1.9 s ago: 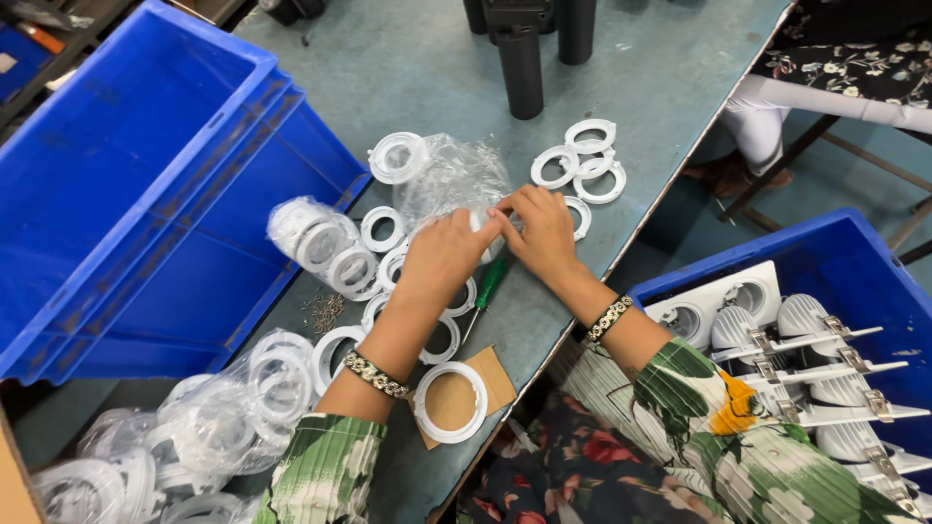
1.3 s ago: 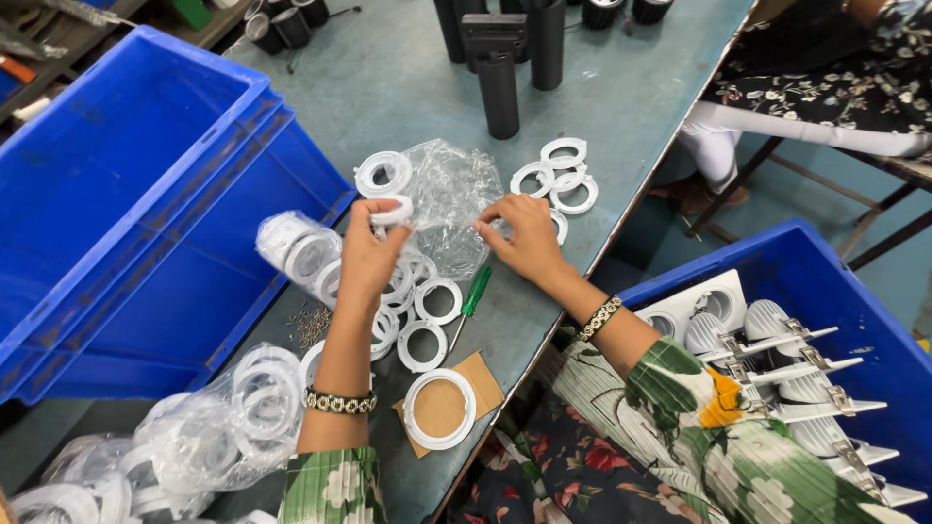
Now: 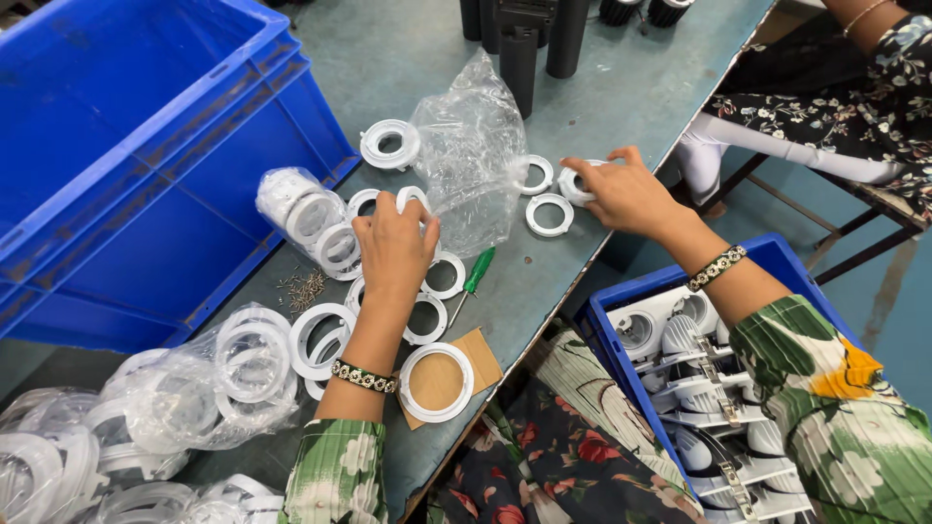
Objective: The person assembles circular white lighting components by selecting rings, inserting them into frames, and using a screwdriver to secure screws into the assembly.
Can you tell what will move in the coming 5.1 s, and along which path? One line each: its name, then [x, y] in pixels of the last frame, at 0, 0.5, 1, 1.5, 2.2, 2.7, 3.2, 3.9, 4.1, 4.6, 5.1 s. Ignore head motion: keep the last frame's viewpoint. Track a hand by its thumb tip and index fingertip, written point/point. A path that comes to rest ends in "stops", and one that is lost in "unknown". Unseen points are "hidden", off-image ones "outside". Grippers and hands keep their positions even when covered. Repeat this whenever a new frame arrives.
clear plastic bag: [472, 153] [472, 153] [472, 153] [472, 153] [466, 175] [458, 167] [453, 176] [434, 210] stops
small white ring: [414, 202] [411, 204] [408, 204] [420, 207] [500, 241] hidden hidden [408, 351] [390, 348] [412, 378] [414, 350]
small white ring: [414, 207] [411, 209] [408, 209] hidden hidden hidden hidden [410, 355] [391, 352] [411, 383] [369, 383]
bunch of small white rings: [565, 183] [542, 180] [540, 180] [488, 279] [497, 170] [456, 206] [451, 211] [416, 229] stops
left hand: [437, 223]/[422, 221] [434, 223]/[418, 220] [431, 224]/[416, 221] [440, 219]/[428, 216] [510, 246]/[498, 241] [438, 196]/[439, 212] [427, 199]/[421, 216] [409, 359]/[389, 329] [382, 354]/[369, 324] [401, 378]/[404, 351] [373, 378]/[386, 354]
right hand: [589, 204]/[565, 160] [556, 206]/[535, 154] [554, 192]/[522, 158] [505, 259]/[471, 240] [519, 167]/[510, 152] [481, 158]/[476, 143] [453, 177]/[447, 163] outside [591, 485]/[590, 519] [428, 420]/[402, 336] [421, 396]/[404, 316]

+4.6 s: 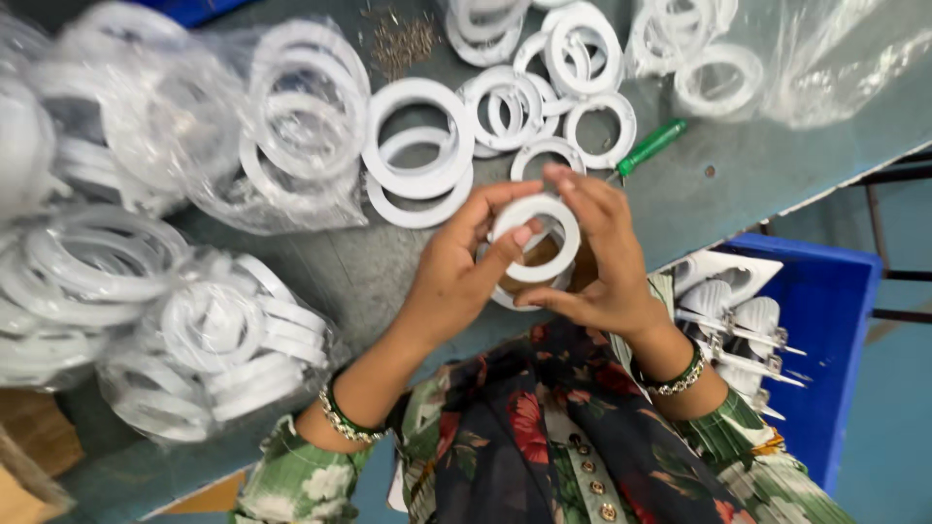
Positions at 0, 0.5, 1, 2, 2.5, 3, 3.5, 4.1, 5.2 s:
small white ring: [534, 237] [568, 212] [551, 218] [544, 232] [551, 224] [563, 209] [584, 197] [601, 69] [609, 115]
small white ring: [530, 243] [478, 210] [517, 217] [524, 232] [519, 231] [514, 222] [506, 227] [518, 206] [493, 252]
left hand: [524, 231]/[533, 188] [497, 214]/[513, 181] [502, 224]/[520, 210] [481, 223]/[510, 217] [484, 214]/[517, 206] [487, 208]/[525, 187] [488, 210]/[527, 181] [470, 213]/[509, 168] [532, 251]/[494, 214]
right hand: [520, 293]/[567, 183] [534, 267]/[594, 157] [509, 290]/[557, 149] [557, 296]/[560, 199] [528, 268]/[578, 157] [538, 261]/[662, 112] [562, 235]/[637, 139] [578, 132]/[626, 21] [482, 293]/[527, 186]

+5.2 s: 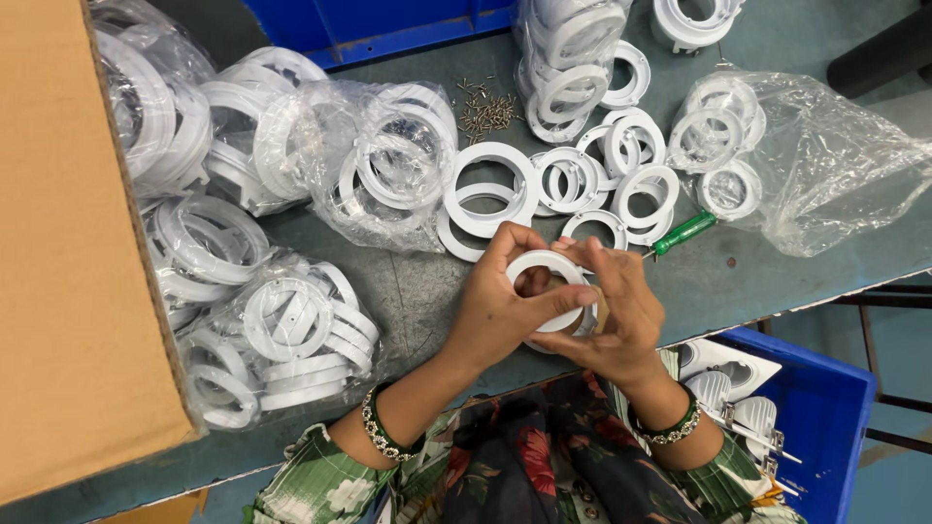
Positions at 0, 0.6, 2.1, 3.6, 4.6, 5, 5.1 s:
small white ring: [546, 290] [602, 274] [596, 282] [597, 272] [578, 273] stops
left hand: [582, 293]/[546, 258] [585, 290]/[596, 243] [553, 256]/[584, 261] [548, 258]/[576, 259] [540, 256]/[567, 259] stops
right hand: [526, 325]/[592, 237] [573, 306]/[636, 242] [567, 323]/[677, 233] [782, 419]/[846, 377] [635, 475]/[638, 479] [511, 444]/[499, 433] [518, 418]/[513, 403]

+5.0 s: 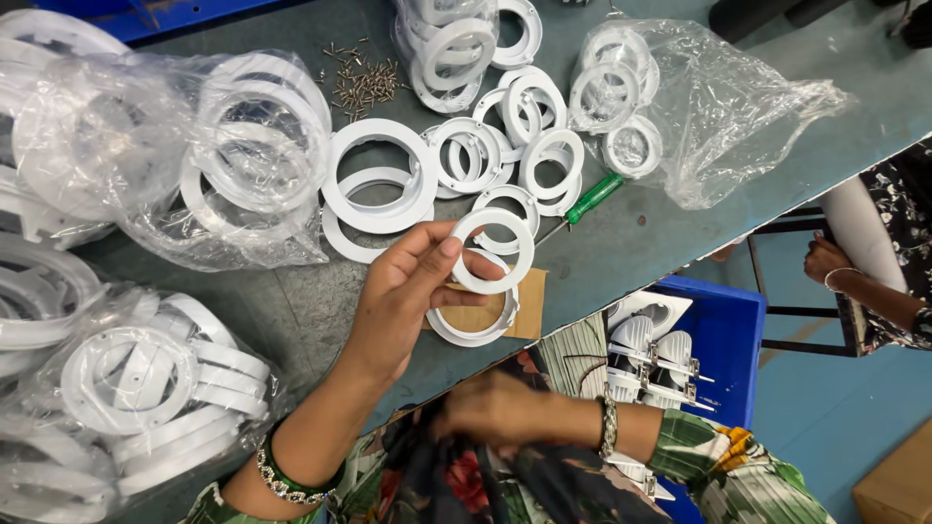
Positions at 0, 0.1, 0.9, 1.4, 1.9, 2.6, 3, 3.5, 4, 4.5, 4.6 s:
small white ring: [491, 250] [494, 251] [498, 248] [511, 238] [566, 175] [600, 192] stops
small white ring with tabs: [504, 218] [504, 218] [504, 218] [504, 218] [504, 218] [504, 218] [504, 218] [504, 218] [504, 218] [521, 210] [519, 205]
large white circular frame: [472, 303] [472, 303] [472, 303] [472, 303] [472, 303] [472, 303] [472, 303] [496, 281] [519, 294] [537, 311] [537, 311]
left hand: [450, 241]/[480, 237] [450, 240]/[482, 237] [463, 244]/[490, 232] [478, 248]/[498, 232] [565, 233]/[587, 211] [585, 213]/[612, 192] [521, 257]/[532, 217] [505, 343]/[521, 306] [532, 308]/[527, 277] [549, 259]/[545, 235] [544, 252]/[542, 233]
right hand: [456, 434]/[441, 425] [460, 403]/[453, 388] [491, 404]/[482, 364] [533, 430]/[504, 368] [581, 306]/[573, 307] [580, 293]/[567, 291] [569, 297]/[561, 294] [569, 299]/[571, 288] [722, 459]/[717, 434] outside outside

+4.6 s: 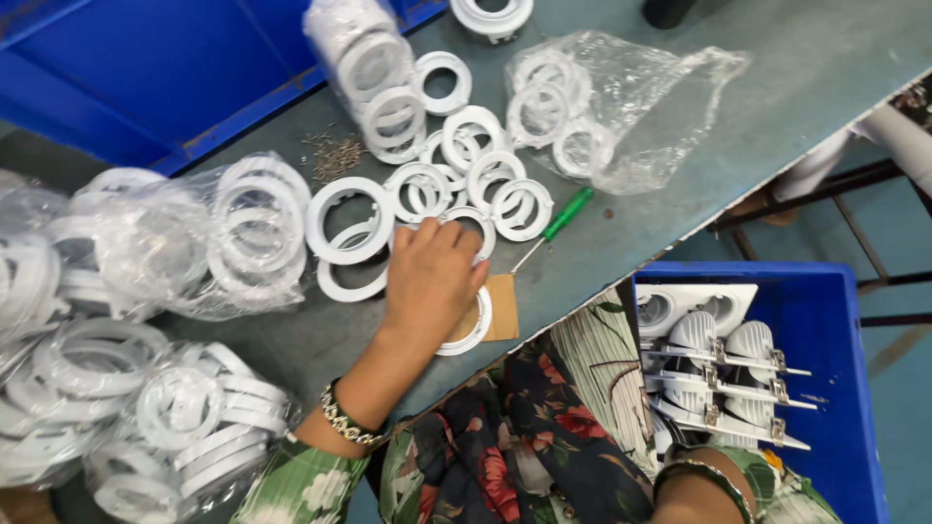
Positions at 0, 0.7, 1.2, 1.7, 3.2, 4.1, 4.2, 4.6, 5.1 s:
small white ring: [495, 182] [495, 182] [495, 182] [495, 182] [555, 101] [560, 107] stops
small white ring: [521, 210] [521, 210] [521, 210] [521, 210] [577, 127] [589, 128] [587, 128] [603, 135] [603, 135]
small white ring with tabs: [466, 234] [453, 303] [463, 294] stops
large white circular frame: [451, 314] [451, 314] [461, 294] [467, 303] [460, 291] stops
left hand: [487, 267]/[475, 251] [449, 338]/[455, 327] [447, 330]/[454, 320] [443, 288]/[443, 255] [492, 138]/[499, 69] [352, 191]/[338, 169] [343, 152]/[337, 126] [321, 145]/[319, 127] [326, 151]/[330, 139]
right hand: outside [503, 451]/[505, 434] [489, 344]/[500, 272] [503, 337]/[508, 269] [564, 140]/[581, 102] [580, 144]/[576, 133] [588, 144]/[575, 133] [644, 340]/[628, 329] [630, 484]/[585, 471]

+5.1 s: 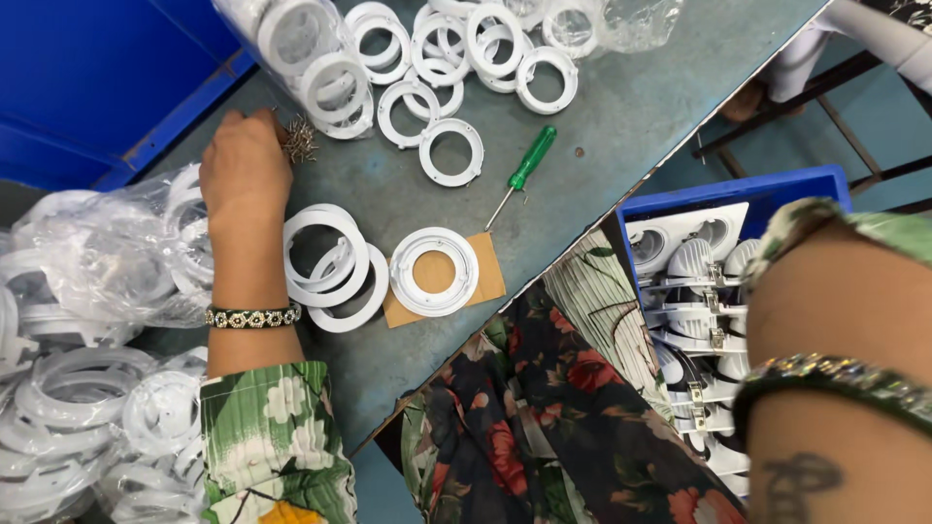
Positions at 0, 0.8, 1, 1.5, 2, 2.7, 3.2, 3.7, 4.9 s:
green-handled screwdriver: [520, 178] [516, 173] [524, 172] [557, 136] [595, 107] [584, 122] [552, 116] [651, 63] [587, 83]
left hand: [271, 143]/[273, 129] [406, 180]/[408, 165] [463, 208]/[462, 196] [481, 197]/[480, 189] [464, 203]/[471, 185] [270, 139]/[274, 132] [275, 140]/[266, 130] [309, 131]/[287, 93] [504, 173]/[501, 162]
right hand: [605, 440]/[553, 434] [556, 163]/[512, 146] [554, 157]/[523, 147] [572, 127]/[563, 104] [616, 133]/[607, 111] [610, 145]/[600, 128] [586, 142]/[581, 119] [663, 99]/[643, 79] [610, 113]/[598, 93]

